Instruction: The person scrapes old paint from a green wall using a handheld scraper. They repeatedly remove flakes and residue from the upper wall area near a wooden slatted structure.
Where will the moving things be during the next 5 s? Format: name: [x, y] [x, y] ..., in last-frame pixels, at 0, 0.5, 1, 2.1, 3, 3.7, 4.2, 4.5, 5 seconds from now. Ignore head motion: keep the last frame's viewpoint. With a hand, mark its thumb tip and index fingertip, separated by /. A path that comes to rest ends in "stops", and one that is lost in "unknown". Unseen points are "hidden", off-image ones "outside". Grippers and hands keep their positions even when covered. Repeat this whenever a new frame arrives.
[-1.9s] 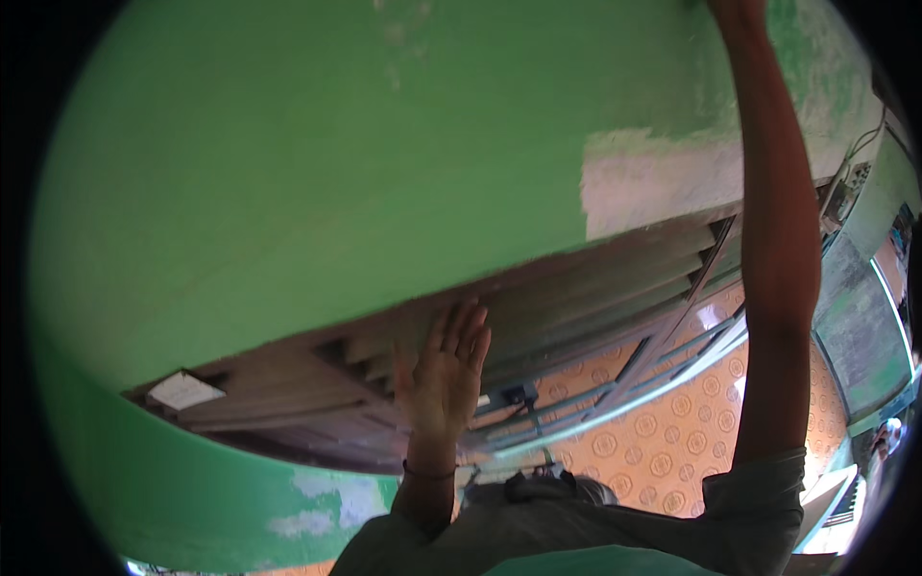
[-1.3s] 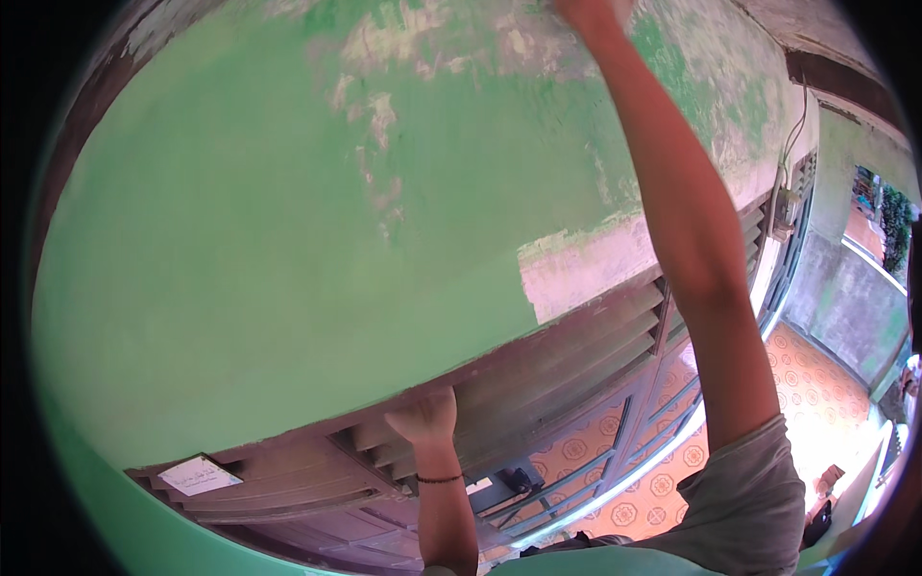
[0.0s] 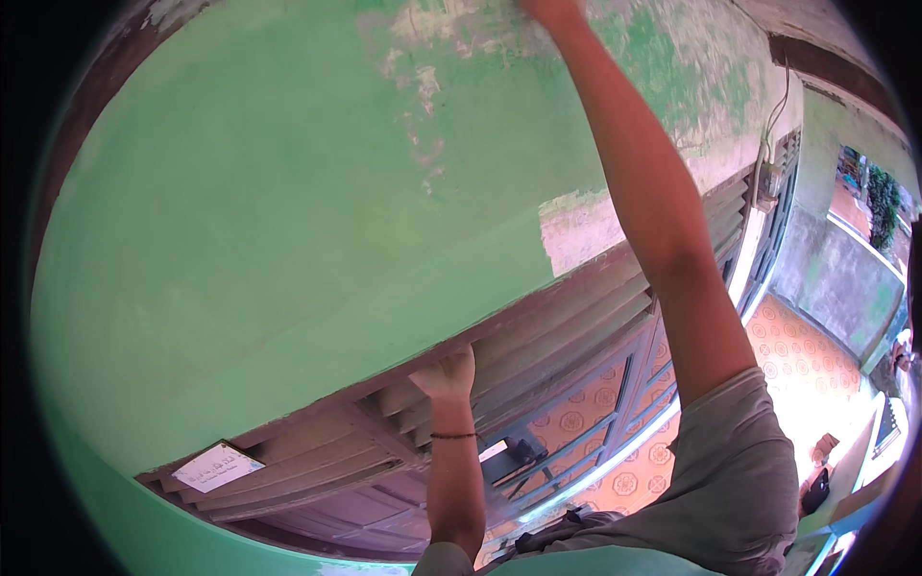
reddish-brown sanding block: hidden hidden hidden [600, 148] [626, 143] [632, 109] [635, 86] [636, 73] hidden
right hand: outside [606, 31]/[607, 24] [617, 44]/[617, 30] [613, 158]/[592, 133] [631, 144]/[619, 118] [650, 36]/[650, 27] [648, 60]/[651, 46] [645, 83]/[639, 65] [668, 81]/[671, 71]

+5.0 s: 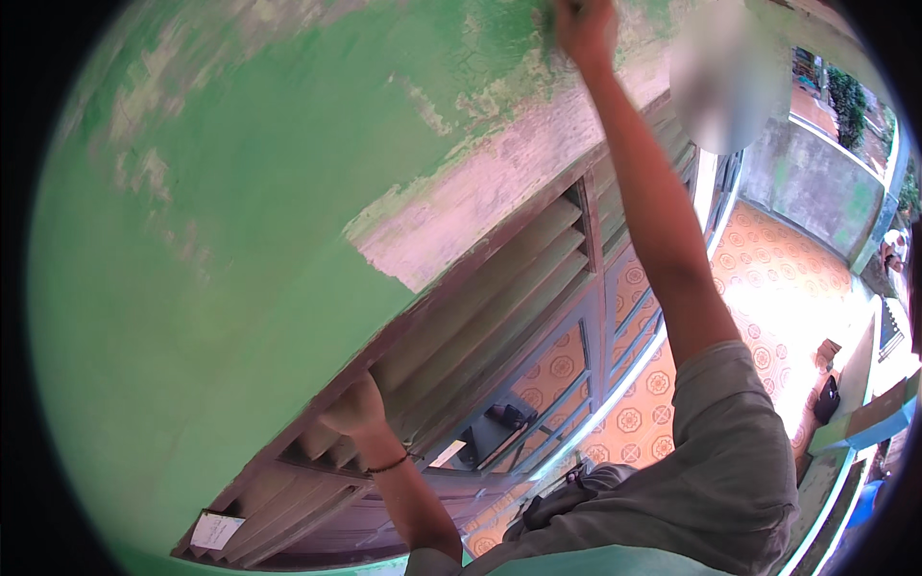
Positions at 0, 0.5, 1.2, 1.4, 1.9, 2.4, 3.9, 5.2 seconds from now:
left hand: [305, 386]/[308, 354] [303, 385]/[307, 353] [306, 382]/[305, 351] [307, 386]/[306, 354] [302, 386]/[305, 351] [304, 386]/[309, 352] [309, 382]/[310, 349] [319, 374]/[323, 342]
right hand: outside [445, 46]/[444, 27] [382, 148]/[329, 139] outside outside outside [164, 33]/[151, 8] unknown

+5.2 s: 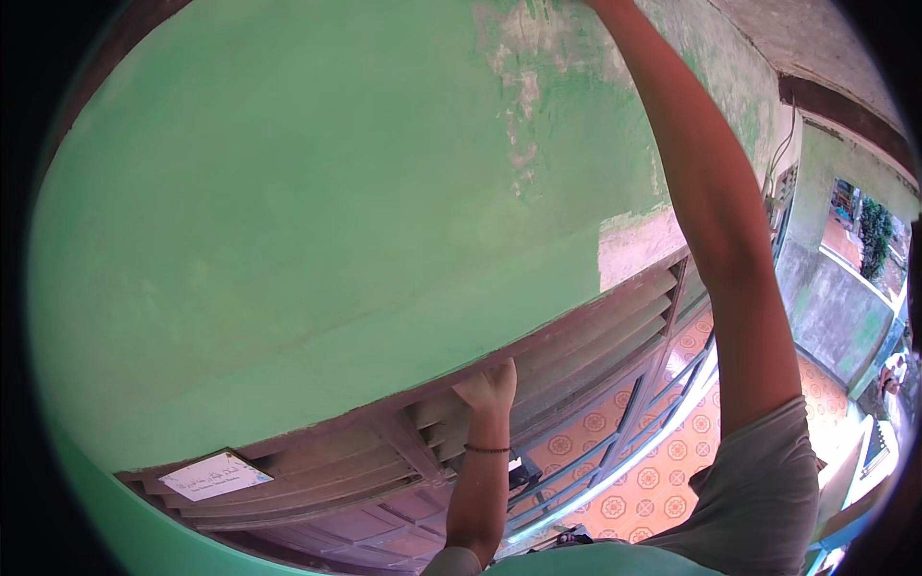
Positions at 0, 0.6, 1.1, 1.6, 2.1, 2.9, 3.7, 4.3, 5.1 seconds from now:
reddish-brown sanding block: hidden hidden [579, 35] [607, 101] [603, 139] hidden [641, 162] hidden hidden
right hand: outside outside [576, 57]/[584, 43] [608, 127]/[609, 103] [605, 156]/[602, 128] [678, 85]/[687, 77] [655, 165]/[656, 143] [643, 83]/[650, 76] [652, 27]/[666, 30]

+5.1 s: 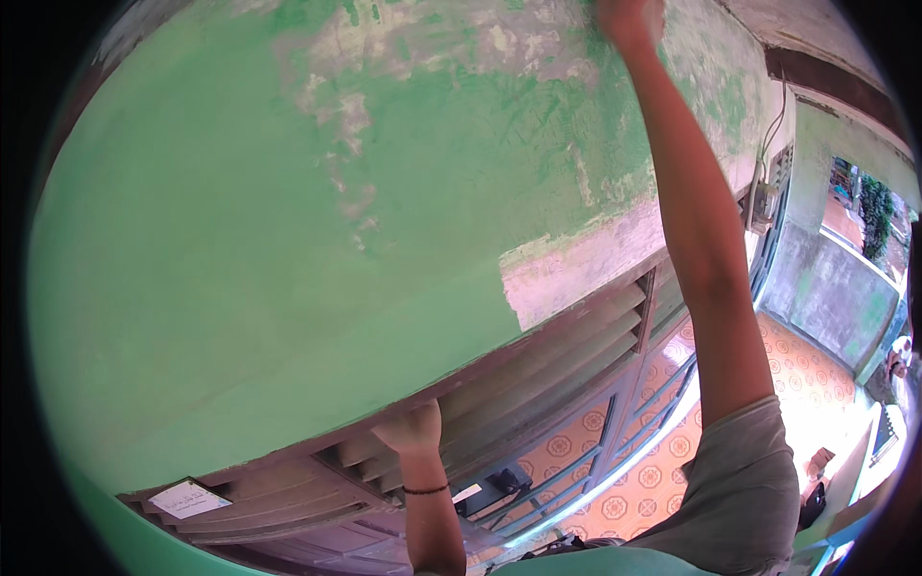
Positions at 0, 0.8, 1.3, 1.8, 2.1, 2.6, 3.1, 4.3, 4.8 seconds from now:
reddish-brown sanding block: hidden [434, 50] [370, 27] hidden hidden hidden hidden hidden hidden
left hand: [358, 395]/[374, 362] [366, 391]/[378, 363] [363, 392]/[378, 361] [368, 390]/[384, 359] [371, 389]/[387, 358] [373, 390]/[385, 359] [376, 387]/[391, 356] [370, 385]/[397, 351] [369, 386]/[392, 351]
right hand: outside [460, 40]/[467, 5] [386, 27]/[402, 8] outside outside [164, 15]/outside [170, 7]/outside [147, 13]/outside unknown

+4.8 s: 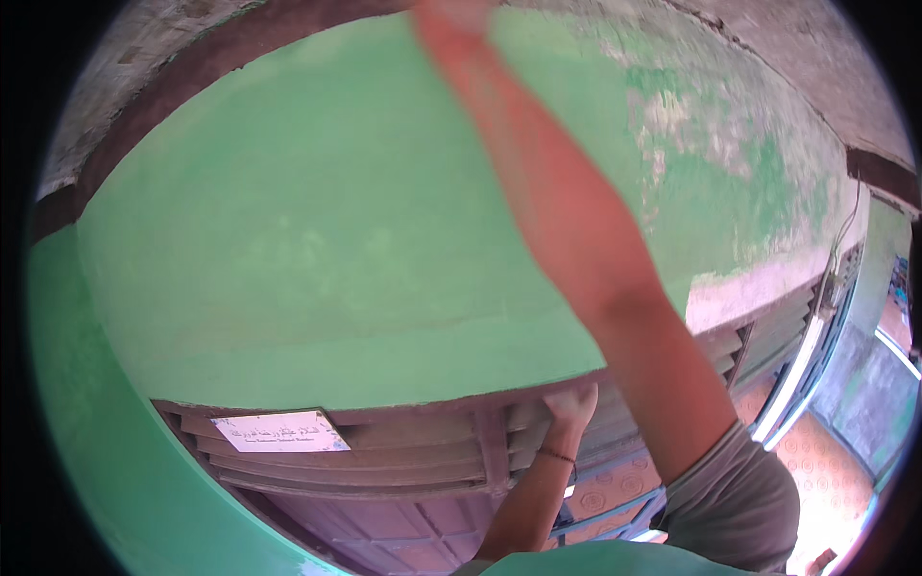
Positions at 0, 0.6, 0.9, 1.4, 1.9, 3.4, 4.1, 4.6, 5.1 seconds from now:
reddish-brown sanding block: hidden [471, 29] [456, 36] [430, 49] [401, 66] hidden [434, 154] [497, 250] [517, 292]
right hand: outside [493, 54]/[488, 17] outside [412, 9]/outside [429, 68]/[420, 37] [511, 29]/[509, 10] [482, 170]/[449, 133] [544, 233]/[513, 198] [557, 270]/[526, 243]

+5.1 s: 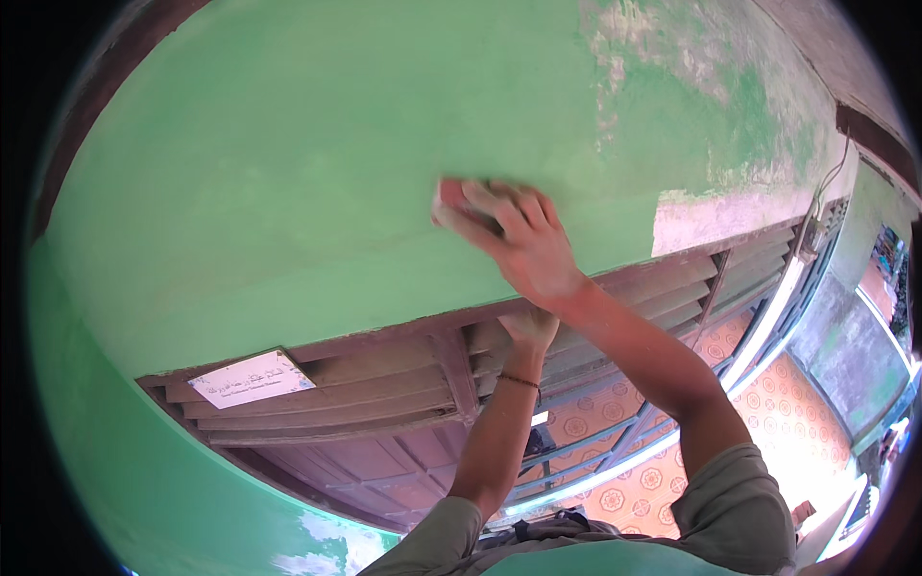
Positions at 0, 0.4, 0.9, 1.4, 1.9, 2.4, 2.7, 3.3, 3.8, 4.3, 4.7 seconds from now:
reddish-brown sanding block: [462, 204] [586, 310] [655, 376] [643, 350] stops
metal paint scraper: hidden hidden [542, 381] [542, 381] [542, 381] [542, 381] [531, 390] [557, 414] [590, 457] [634, 149] [618, 68]
left hand: [492, 281]/[517, 255] [485, 283]/[510, 257] [490, 270]/[516, 250] [493, 269]/[520, 249] [491, 273]/[516, 250] [507, 268]/[530, 243] [490, 278]/[512, 259] [487, 282]/[511, 259] [491, 278]/[513, 260] stops
right hand: [506, 179]/[469, 152] [611, 109]/[604, 69] [649, 383]/[664, 359] [626, 356]/[645, 349] [621, 354]/[643, 342] [531, 424]/[527, 411] [508, 416]/[500, 404] [541, 443]/[536, 431] [578, 464]/[570, 468] [647, 191]/[644, 138] [640, 88]/[628, 55]

